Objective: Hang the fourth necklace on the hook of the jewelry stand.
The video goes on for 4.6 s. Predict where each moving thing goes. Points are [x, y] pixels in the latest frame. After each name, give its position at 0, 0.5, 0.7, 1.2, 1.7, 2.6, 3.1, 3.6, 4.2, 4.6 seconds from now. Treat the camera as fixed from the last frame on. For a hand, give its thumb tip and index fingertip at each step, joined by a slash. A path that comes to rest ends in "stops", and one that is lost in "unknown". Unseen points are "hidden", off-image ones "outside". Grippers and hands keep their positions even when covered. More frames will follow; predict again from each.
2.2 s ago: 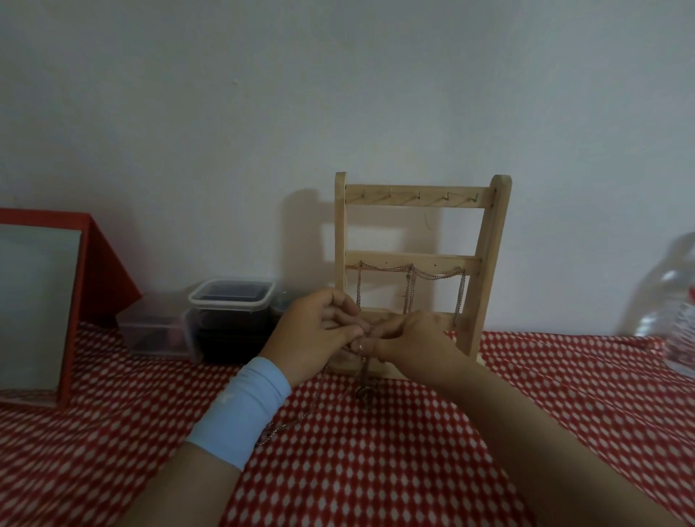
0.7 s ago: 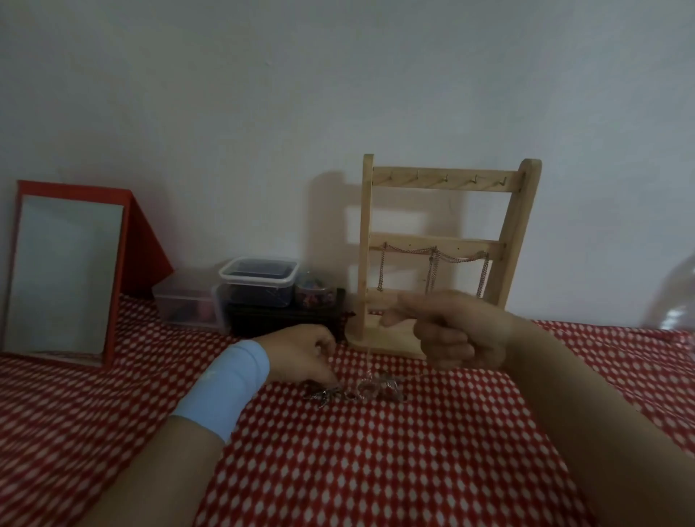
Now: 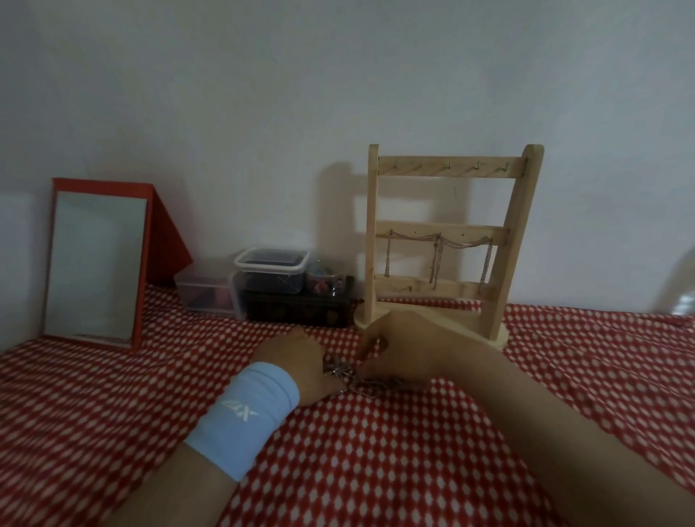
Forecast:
tangled silver chain necklaces with leaf pendant: [354, 377] [337, 378] [328, 384] [339, 365] [370, 370] [328, 359] [391, 396] [350, 365] [372, 360] [340, 354]
left hand: [348, 380]/[324, 361] [338, 391]/[312, 376] [332, 397]/[302, 382] [314, 355]/[333, 359] [366, 350]/[354, 327] [255, 329]/[257, 341] [375, 405]/[370, 384] [337, 349]/[348, 361] [342, 330]/[353, 346] [344, 327]/[356, 341]
right hand: [357, 367]/[356, 359] [349, 377]/[332, 366] [328, 367]/[342, 368] [332, 365]/[344, 375] [345, 323]/[371, 352] [416, 264]/[403, 253] [395, 366]/[391, 366] [381, 325]/[383, 338] [432, 365]/[442, 365] [359, 336]/[360, 345]

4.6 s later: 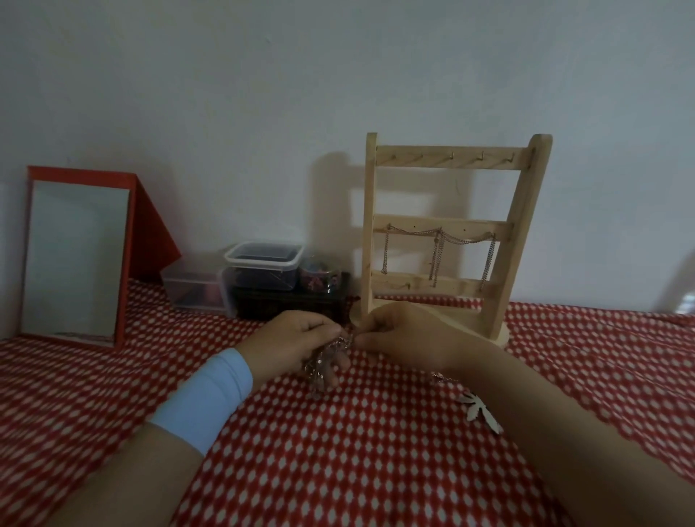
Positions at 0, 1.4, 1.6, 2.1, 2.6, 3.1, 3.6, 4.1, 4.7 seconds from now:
tangled silver chain necklaces with leaf pendant: [335, 354] [363, 329] [360, 330] [360, 354] [364, 341] [365, 349] [356, 347] stops
left hand: [339, 326]/[351, 340] [360, 321]/[374, 320] [348, 321]/[370, 323] [349, 347]/[354, 346] [356, 324]/[362, 324] [356, 323]/[356, 318] [340, 327]/[355, 335] [351, 339]/[357, 336] [355, 337]/[361, 330]
right hand: [355, 335]/[355, 345] [375, 297]/[374, 314] [373, 310]/[371, 312] [383, 332]/[364, 339] [368, 321]/[351, 328] [365, 335]/[359, 341] [362, 320]/[368, 342] [357, 321]/[356, 332] [355, 322]/[354, 332]

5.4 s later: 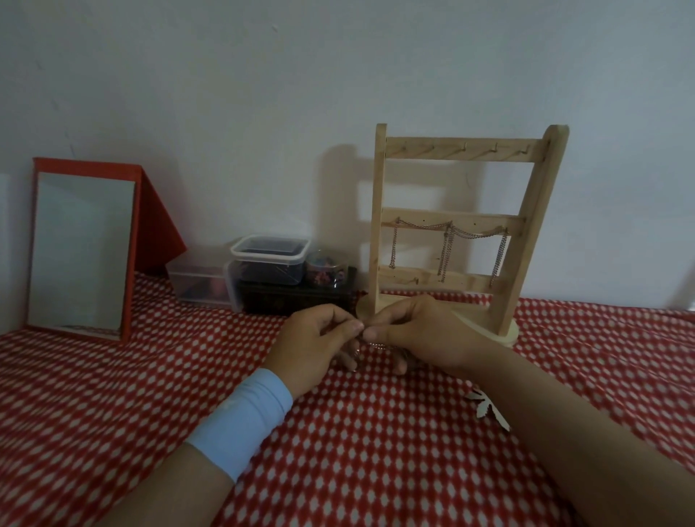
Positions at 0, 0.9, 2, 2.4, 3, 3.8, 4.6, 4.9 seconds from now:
tangled silver chain necklaces with leaf pendant: [367, 346] [352, 354] [373, 314] [375, 325] [365, 336] [373, 356] [373, 337] [376, 336]
left hand: [356, 321]/[361, 332] [360, 329]/[374, 335] [338, 301]/[348, 313] [341, 299]/[352, 315] [349, 302]/[362, 306] [361, 331]/[368, 340] [355, 317]/[363, 330] [347, 321]/[350, 328]
right hand: [366, 332]/[360, 335] [364, 318]/[364, 315] [385, 296]/[375, 302] [375, 306]/[358, 303] [370, 312]/[363, 322] [369, 321]/[374, 345] [382, 300]/[363, 301] [389, 306]/[367, 294]

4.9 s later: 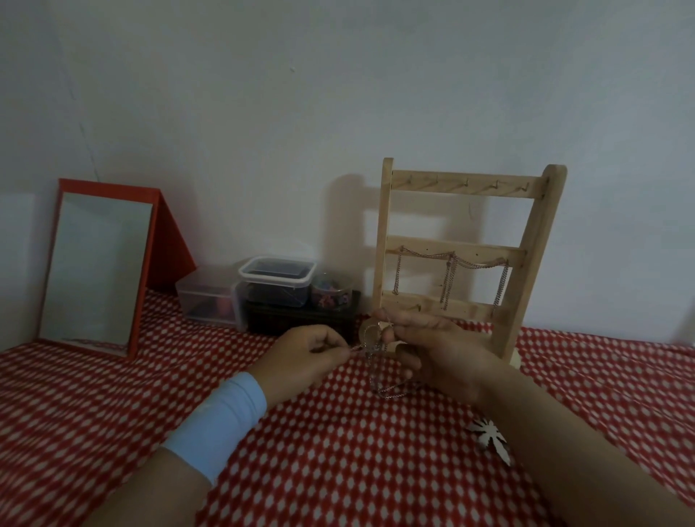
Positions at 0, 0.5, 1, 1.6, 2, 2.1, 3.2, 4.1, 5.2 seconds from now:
tangled silver chain necklaces with leaf pendant: [378, 362] [380, 361] [355, 370] [334, 374] [326, 393] [325, 395] [323, 383] [331, 380] [325, 372]
left hand: [350, 346]/[353, 354] [333, 338]/[345, 350] [322, 342]/[318, 368] [288, 339]/[283, 366] [299, 375]/[296, 364] [300, 370]/[304, 357] [314, 352]/[314, 386] [327, 372]/[328, 385] [309, 344]/[321, 357]
right hand: [392, 332]/[370, 320] [398, 321]/[395, 343] [358, 373]/[360, 359] [363, 365]/[375, 389] [371, 372]/[372, 378] [361, 368]/[356, 364] [338, 380]/[334, 382] [343, 379]/[330, 381] [341, 355]/[343, 363]

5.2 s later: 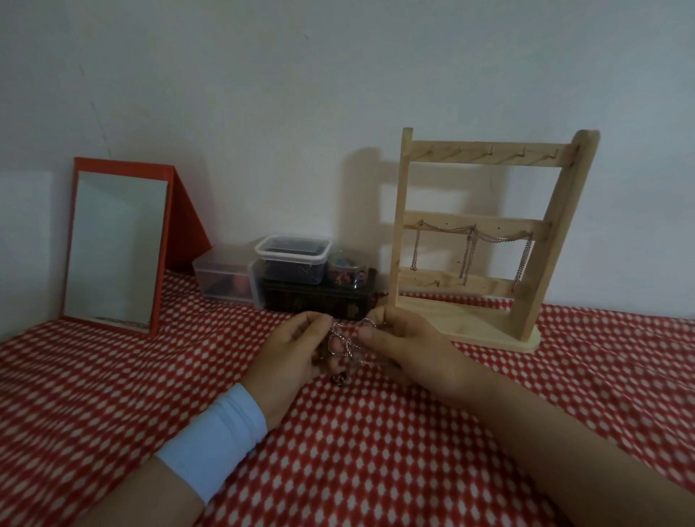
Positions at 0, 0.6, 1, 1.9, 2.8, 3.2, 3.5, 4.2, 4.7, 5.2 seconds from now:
tangled silver chain necklaces with leaf pendant: [345, 346] [342, 342] [362, 322] [369, 342] [345, 402] [352, 395] [350, 388] [338, 384] [348, 383] [412, 373]
left hand: [329, 318]/[341, 331] [330, 316]/[343, 325] [322, 319]/[327, 320] [336, 325]/[333, 299] [342, 378]/[349, 372] [345, 361]/[348, 370] [343, 339]/[351, 347] [342, 336]/[351, 347] [340, 364]/[343, 345] [360, 335]/[372, 322]
right hand: [361, 329]/[364, 337] [362, 332]/[358, 346] [395, 282]/[387, 303] [395, 289]/[381, 312] [365, 364]/[345, 356] [362, 360]/[358, 359] [362, 343]/[351, 359] [379, 346]/[363, 353] [372, 319]/[368, 350] [420, 297]/[441, 294]

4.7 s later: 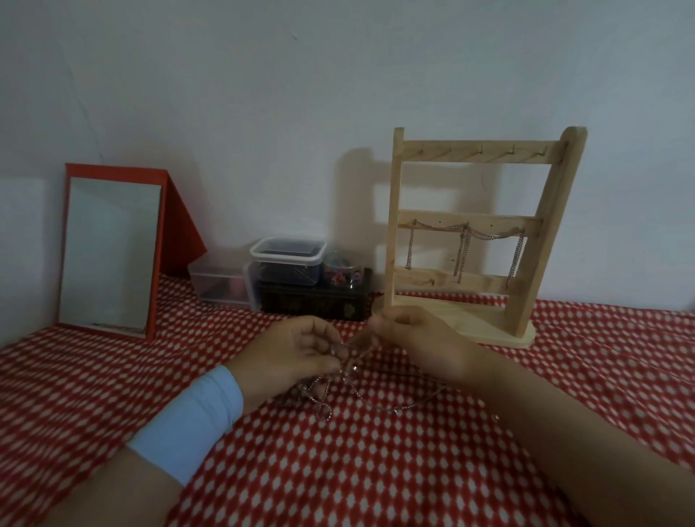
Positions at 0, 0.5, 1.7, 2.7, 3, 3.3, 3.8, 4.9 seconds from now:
tangled silver chain necklaces with leaf pendant: [345, 382] [408, 371] [434, 388] [389, 347] [377, 355] [385, 344] [400, 327] [408, 336]
left hand: [337, 364]/[339, 345] [356, 335]/[368, 321] [348, 369]/[339, 360] [335, 321]/[334, 332] [359, 339]/[360, 331] [390, 347]/[389, 334] [390, 309]/[401, 320] [400, 312]/[404, 317]
right hand: [367, 318]/[365, 349] [414, 296]/[435, 292] [518, 342]/[508, 333] [445, 332]/[448, 338] [401, 355]/[403, 339] [412, 325]/[410, 338] [434, 279]/[436, 303] [409, 312]/[418, 345]

